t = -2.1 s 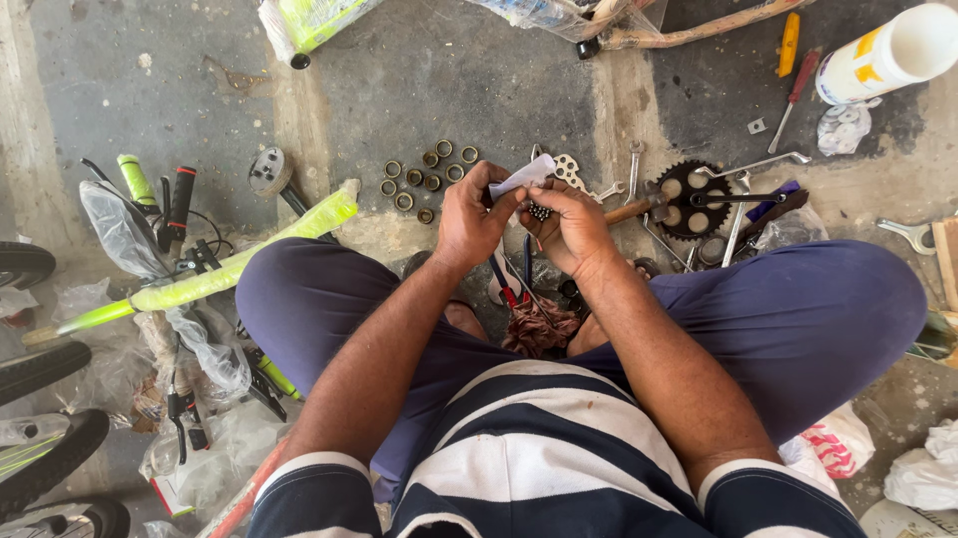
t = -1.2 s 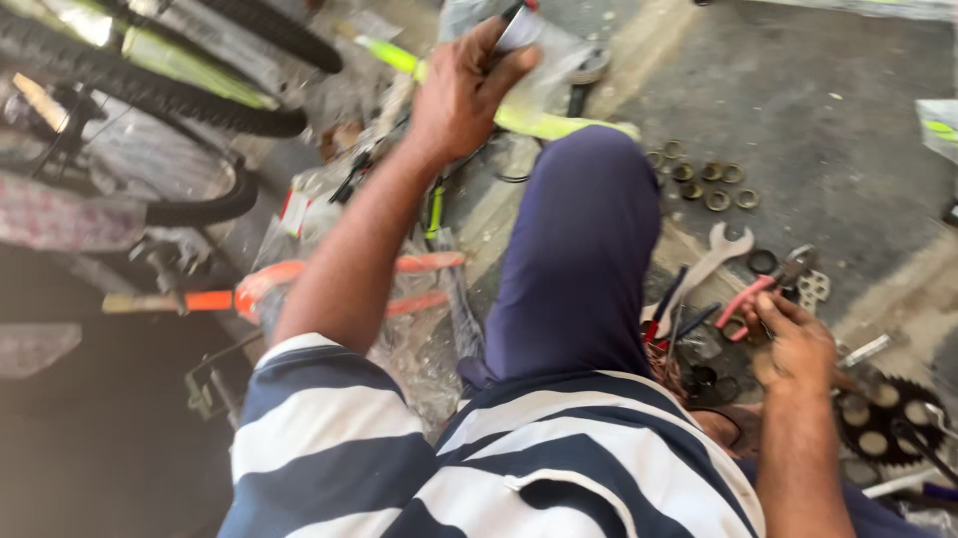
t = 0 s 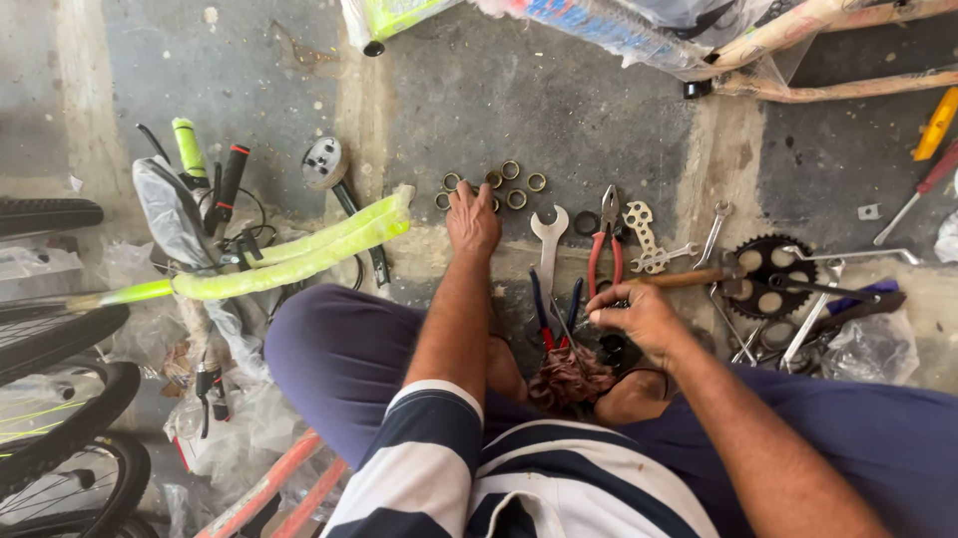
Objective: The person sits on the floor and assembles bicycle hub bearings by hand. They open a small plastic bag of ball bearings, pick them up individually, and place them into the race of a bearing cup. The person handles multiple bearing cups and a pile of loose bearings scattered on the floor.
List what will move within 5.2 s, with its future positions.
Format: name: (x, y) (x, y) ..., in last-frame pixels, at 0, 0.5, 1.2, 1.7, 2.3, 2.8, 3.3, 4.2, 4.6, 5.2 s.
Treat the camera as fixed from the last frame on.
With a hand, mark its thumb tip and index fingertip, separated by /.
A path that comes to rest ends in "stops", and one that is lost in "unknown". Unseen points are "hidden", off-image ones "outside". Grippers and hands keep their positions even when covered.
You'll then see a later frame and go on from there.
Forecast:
dark metal bearing cup: (493, 214) (499, 206) (560, 310) (584, 312) (578, 316) (580, 317) stops
left hand: (485, 208)/(486, 196) (502, 207)/(493, 191) (562, 332)/(570, 287) (575, 321)/(578, 285) (569, 319)/(578, 293) (569, 324)/(578, 292) (567, 319)/(577, 297) stops
right hand: (591, 318)/(587, 309) (585, 322)/(576, 314) (618, 314)/(604, 301) (608, 305)/(600, 297) (592, 314)/(593, 303) (606, 315)/(600, 306) (599, 315)/(594, 305) (591, 323)/(593, 311) (607, 318)/(600, 309) (595, 321)/(591, 308)

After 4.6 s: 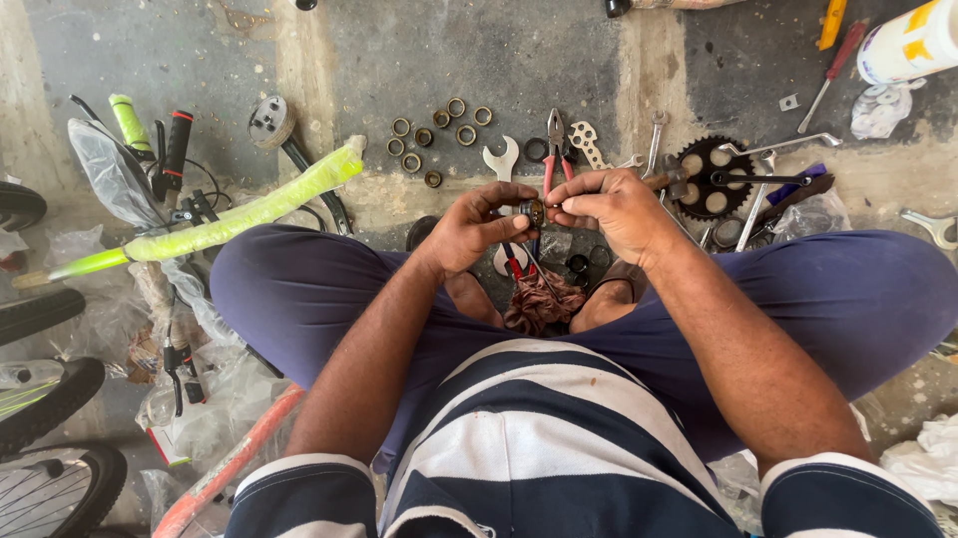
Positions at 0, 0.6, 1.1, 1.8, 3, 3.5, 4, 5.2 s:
dark metal bearing cup: (533, 211) (534, 215) (535, 215) (530, 217) (529, 217) (530, 219) (523, 221) (470, 176)
left hand: (524, 220)/(533, 196) (523, 214)/(533, 199) (524, 217)/(535, 199) (520, 208)/(532, 201) (517, 206)/(530, 200) (518, 208)/(532, 204) (512, 234)/(532, 202) (425, 127)/(421, 121)
right hand: (559, 205)/(552, 197) (549, 211)/(545, 200) (554, 208)/(548, 200) (545, 215)/(545, 204) (541, 221)/(547, 207) (545, 218)/(545, 208) (563, 206)/(565, 197) (553, 220)/(548, 216)

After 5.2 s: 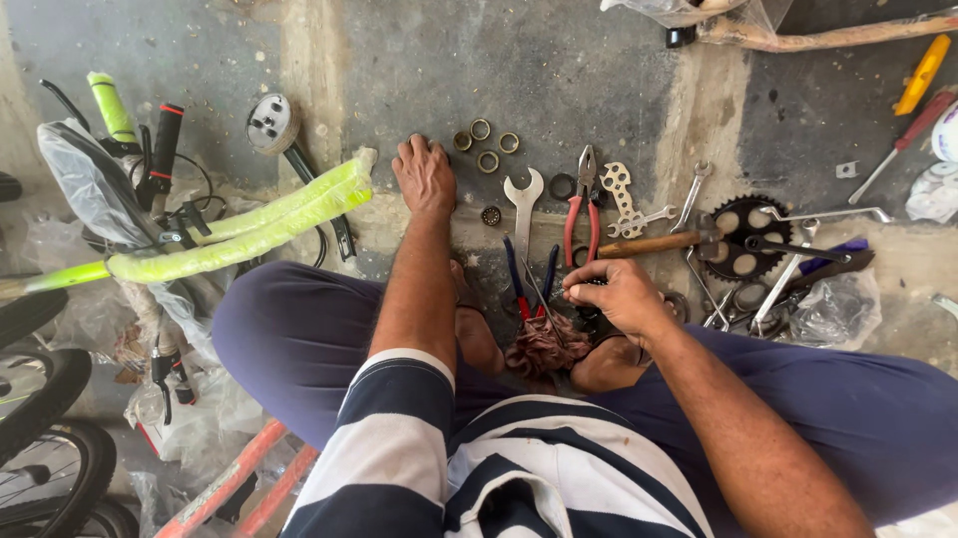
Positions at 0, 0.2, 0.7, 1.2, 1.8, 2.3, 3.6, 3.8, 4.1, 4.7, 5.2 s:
dark metal bearing cup: (439, 151) (456, 145) (511, 285) (533, 282) (537, 284) (537, 286) (542, 295) stops
left hand: (440, 161)/(436, 153) (459, 157)/(438, 151) (514, 310)/(511, 266) (538, 310)/(536, 269) (538, 310)/(538, 270) (537, 308)/(538, 270) (533, 304)/(543, 278) (533, 305)/(542, 277) (531, 302)/(541, 279) stops

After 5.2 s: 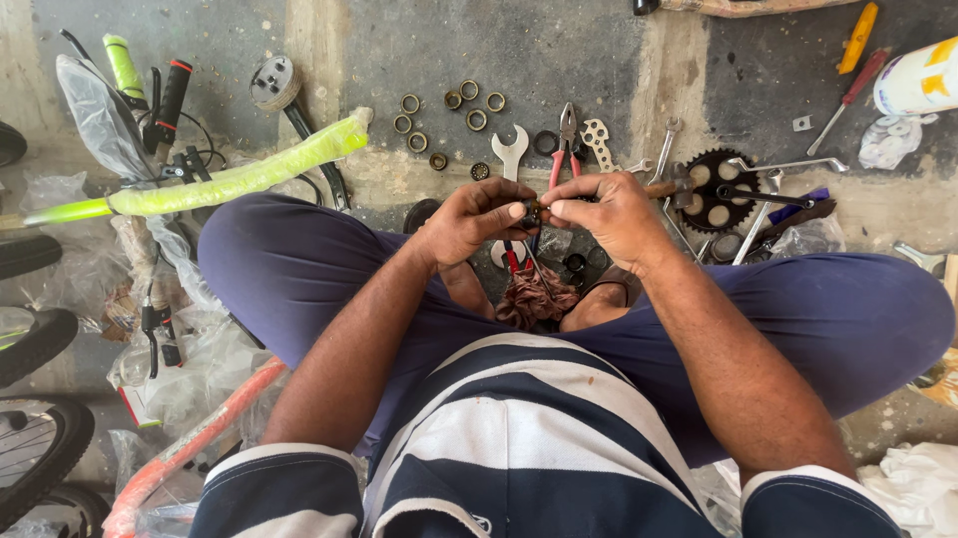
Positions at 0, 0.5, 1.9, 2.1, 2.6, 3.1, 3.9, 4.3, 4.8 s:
handful of steel ball bearings: (587, 199) (581, 200) (585, 200) (588, 201) (573, 205) (569, 208) hidden hidden (559, 240)
dark metal bearing cup: (530, 214) (529, 213) (530, 218) (528, 219) (529, 220) (527, 220) (528, 224) (462, 135) (460, 149)
left hand: (520, 206)/(534, 197) (518, 200)/(528, 195) (519, 203)/(536, 207) (519, 202)/(537, 207) (519, 201)/(538, 209) (517, 201)/(537, 211) (516, 226)/(541, 192) (478, 154)/(466, 131) (463, 162)/(434, 140)
right hand: (551, 208)/(544, 200) (550, 213)/(544, 202) (552, 212)/(547, 203) (552, 211)/(546, 203) (542, 219)/(547, 208) (539, 219)/(548, 208) (533, 252)/(534, 255) (530, 257)/(536, 257) (537, 250)/(546, 250)

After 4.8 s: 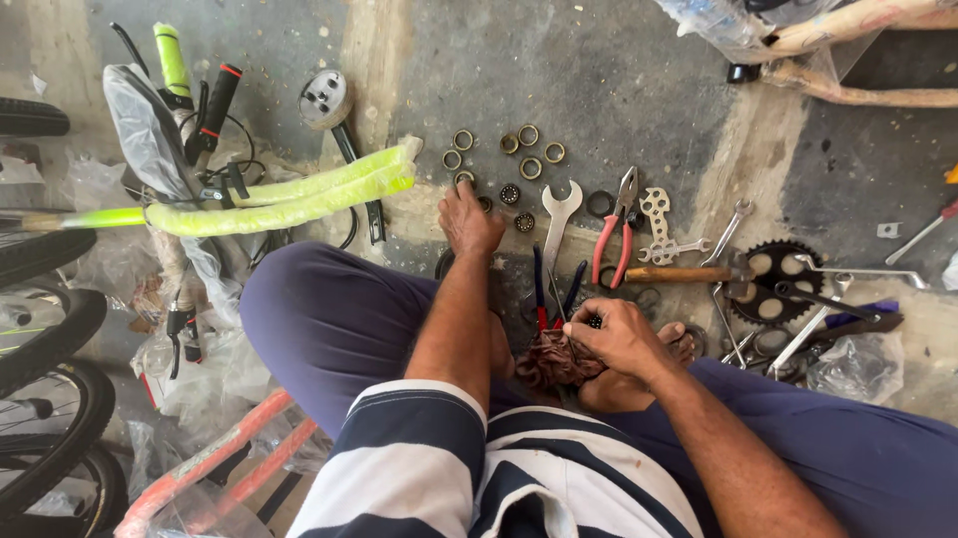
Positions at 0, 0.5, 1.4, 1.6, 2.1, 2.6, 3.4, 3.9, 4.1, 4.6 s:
handful of steel ball bearings: (593, 321) (595, 316) (632, 305) (629, 305) (620, 305) (624, 311) stops
dark metal bearing cup: (484, 205) (489, 172) (570, 313) (569, 313) (572, 321) (567, 320) (571, 329) stops
left hand: (499, 210)/(471, 184) (519, 168)/(492, 159) (565, 325)/(570, 283) (564, 326)/(570, 283) (565, 334)/(576, 291) (562, 328)/(570, 289) (559, 331)/(573, 299) stops
right hand: (569, 330)/(577, 326) (576, 326)/(565, 317) (598, 307)/(592, 293) (597, 310)/(591, 295) (580, 314)/(588, 302) (593, 315)/(588, 302) (602, 317)/(591, 304) (590, 325)/(584, 309) (584, 329)/(585, 311) (601, 321)/(590, 309)

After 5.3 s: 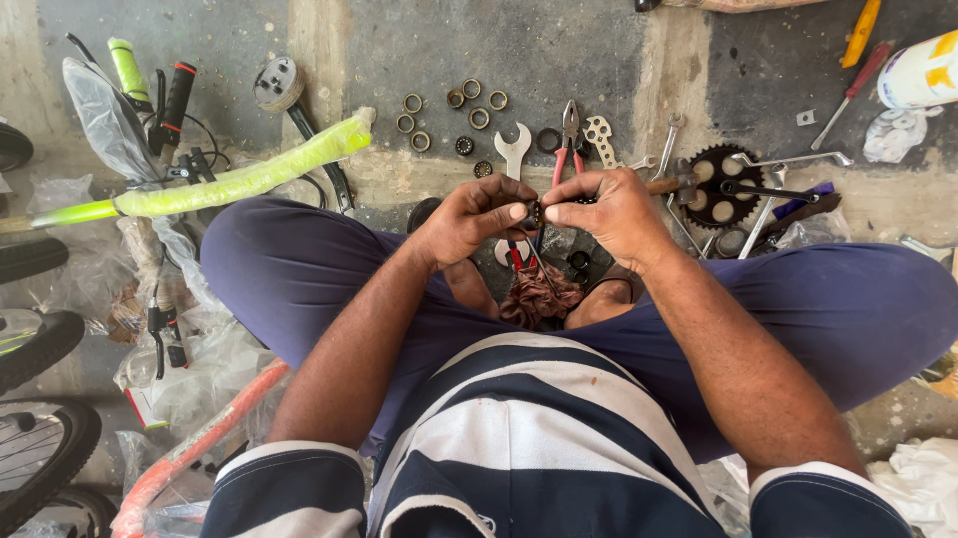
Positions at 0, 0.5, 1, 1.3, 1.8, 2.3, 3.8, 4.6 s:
handful of steel ball bearings: (582, 199) (583, 198) (584, 198) (582, 200) (582, 199) (574, 202) (566, 207) (553, 258)
dark metal bearing cup: (531, 214) (525, 206) (528, 208) (526, 209) (527, 212) (528, 215) (521, 225) (513, 136)
left hand: (521, 209)/(533, 199) (518, 213)/(528, 188) (520, 207)/(530, 191) (519, 207)/(530, 195) (519, 204)/(533, 199) (518, 204)/(535, 201) (506, 211)/(520, 207) (523, 156)/(516, 127)
right hand: (550, 215)/(548, 202) (567, 205)/(558, 196) (551, 207)/(544, 197) (551, 210)/(543, 200) (552, 208)/(543, 199) (539, 214)/(547, 202) (532, 224)/(543, 209) (530, 273)/(551, 272)

